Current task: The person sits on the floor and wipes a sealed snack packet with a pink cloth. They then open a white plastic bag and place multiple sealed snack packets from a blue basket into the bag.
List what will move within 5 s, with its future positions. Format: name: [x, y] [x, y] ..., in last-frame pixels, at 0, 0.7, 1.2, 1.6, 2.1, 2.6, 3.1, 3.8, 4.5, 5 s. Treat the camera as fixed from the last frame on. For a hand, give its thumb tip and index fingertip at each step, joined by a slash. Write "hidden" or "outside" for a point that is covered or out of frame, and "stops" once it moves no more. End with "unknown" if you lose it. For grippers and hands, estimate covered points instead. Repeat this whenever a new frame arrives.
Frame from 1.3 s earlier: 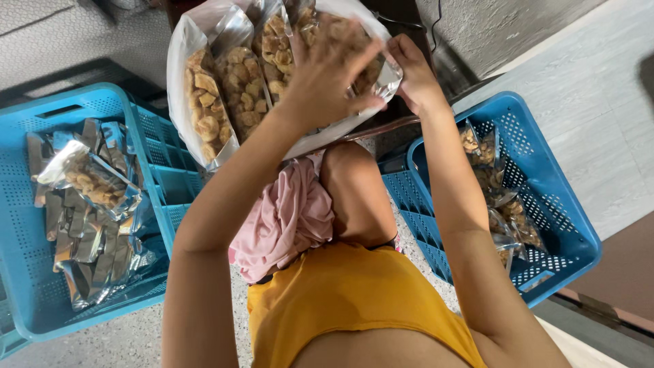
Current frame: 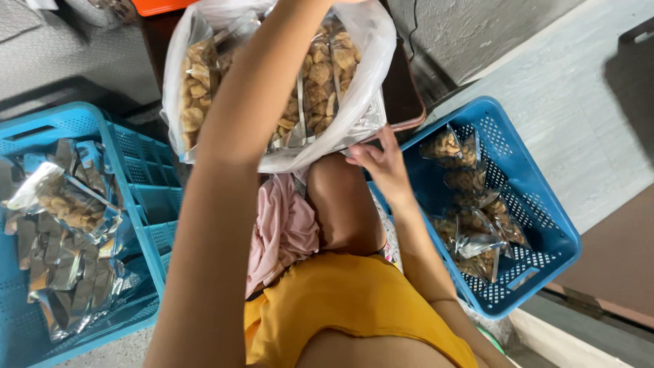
white plastic bag: [278, 80] [271, 90] [266, 92] [270, 86] [264, 102] [287, 90] [236, 118] [262, 87] [267, 83] [260, 88]
right hand: [361, 143]/[370, 117] [373, 120]/[370, 110] [361, 99]/[369, 94] [389, 66]/[385, 56] [383, 58]/[388, 26] [199, 179]/[174, 121] [219, 169]/[186, 125] [187, 129]/[180, 72] [193, 126]/[186, 66] [195, 127]/[195, 76]

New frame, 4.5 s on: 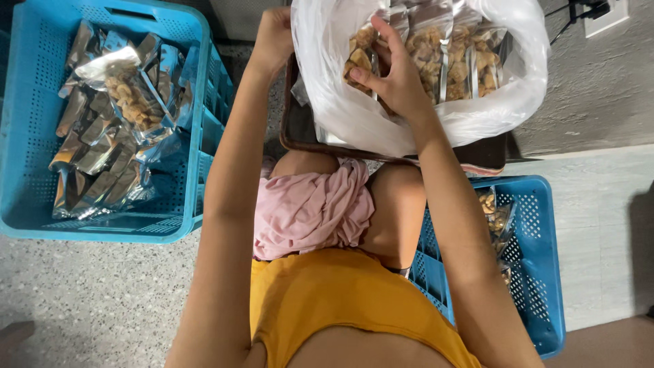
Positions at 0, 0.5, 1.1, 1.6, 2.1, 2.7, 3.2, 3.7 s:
left hand: [317, 28]/[316, 20] [314, 44]/[301, 23] [301, 87]/[295, 79] [326, 86]/[322, 91] [292, 56]/[273, 23] [268, 27]/[293, 23] [274, 34]/[273, 66] [276, 62]/[293, 58]
right hand: [351, 75]/[373, 20] [340, 76]/[363, 32] [343, 104]/[344, 51] [358, 104]/[341, 50] [425, 64]/[461, 15] [553, 68]/[548, 65] [602, 74]/[556, 96] [559, 96]/[545, 94]

